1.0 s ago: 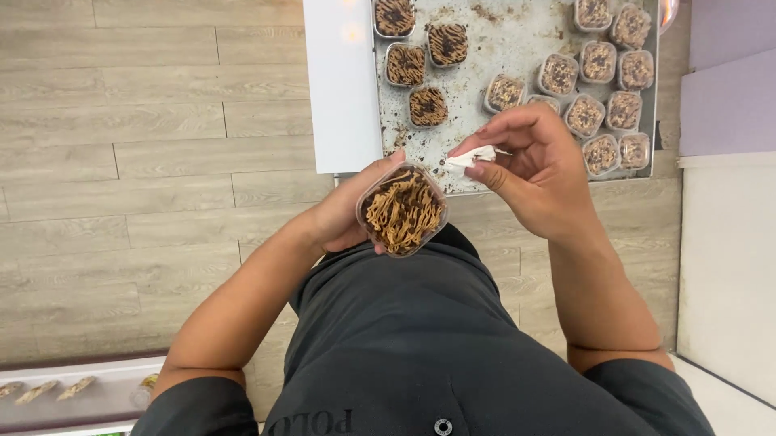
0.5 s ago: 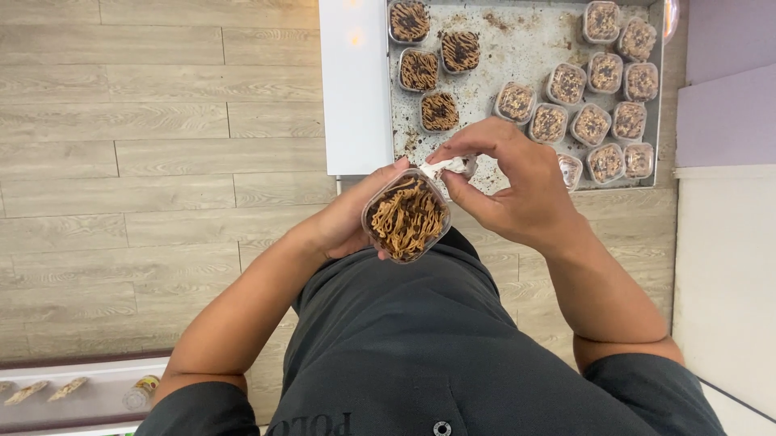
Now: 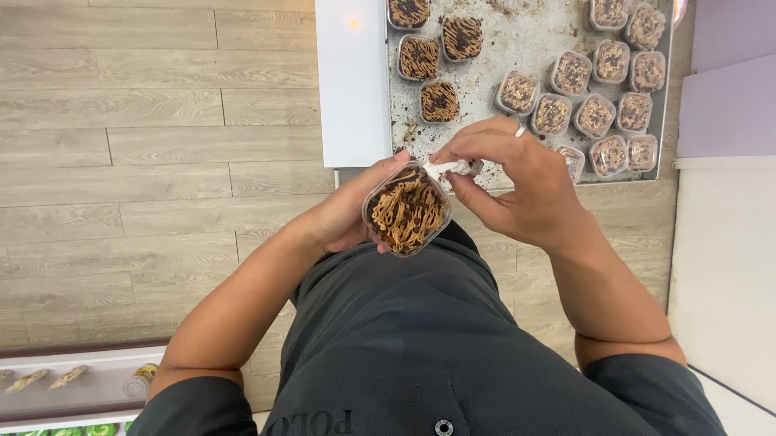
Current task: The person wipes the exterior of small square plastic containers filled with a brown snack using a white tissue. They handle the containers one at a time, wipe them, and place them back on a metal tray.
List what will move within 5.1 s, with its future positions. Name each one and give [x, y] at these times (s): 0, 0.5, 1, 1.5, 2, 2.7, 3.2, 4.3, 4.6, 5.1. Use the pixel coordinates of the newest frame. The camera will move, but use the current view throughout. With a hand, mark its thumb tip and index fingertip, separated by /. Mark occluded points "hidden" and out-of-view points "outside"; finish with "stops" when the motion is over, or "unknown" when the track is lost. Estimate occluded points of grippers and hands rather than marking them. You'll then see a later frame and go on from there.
square plastic container of drizzled brown snack: [406, 210] [415, 206] [423, 203] [416, 195] [409, 187] [406, 152] [407, 150] [402, 134] [398, 131] [394, 134]
crumpled white tissue: [451, 168] [461, 165] [466, 163] [467, 162] [475, 170] [472, 168] [484, 170] [466, 172] [456, 170] [452, 172]
left hand: [408, 146]/[437, 188] [419, 143]/[442, 187] [424, 138]/[448, 185] [417, 134]/[443, 178] [403, 125]/[444, 169] [374, 95]/[433, 127] [363, 95]/[425, 116] [343, 108]/[414, 103] [334, 122]/[382, 91] [333, 154]/[359, 98]
right hand: [448, 167]/[452, 152] [457, 165]/[462, 151] [463, 162]/[462, 148] [463, 161]/[456, 148] [470, 174]/[490, 143] [464, 173]/[497, 138] [472, 174]/[510, 142] [459, 172]/[484, 152] [451, 170]/[476, 152] [444, 174]/[469, 156]

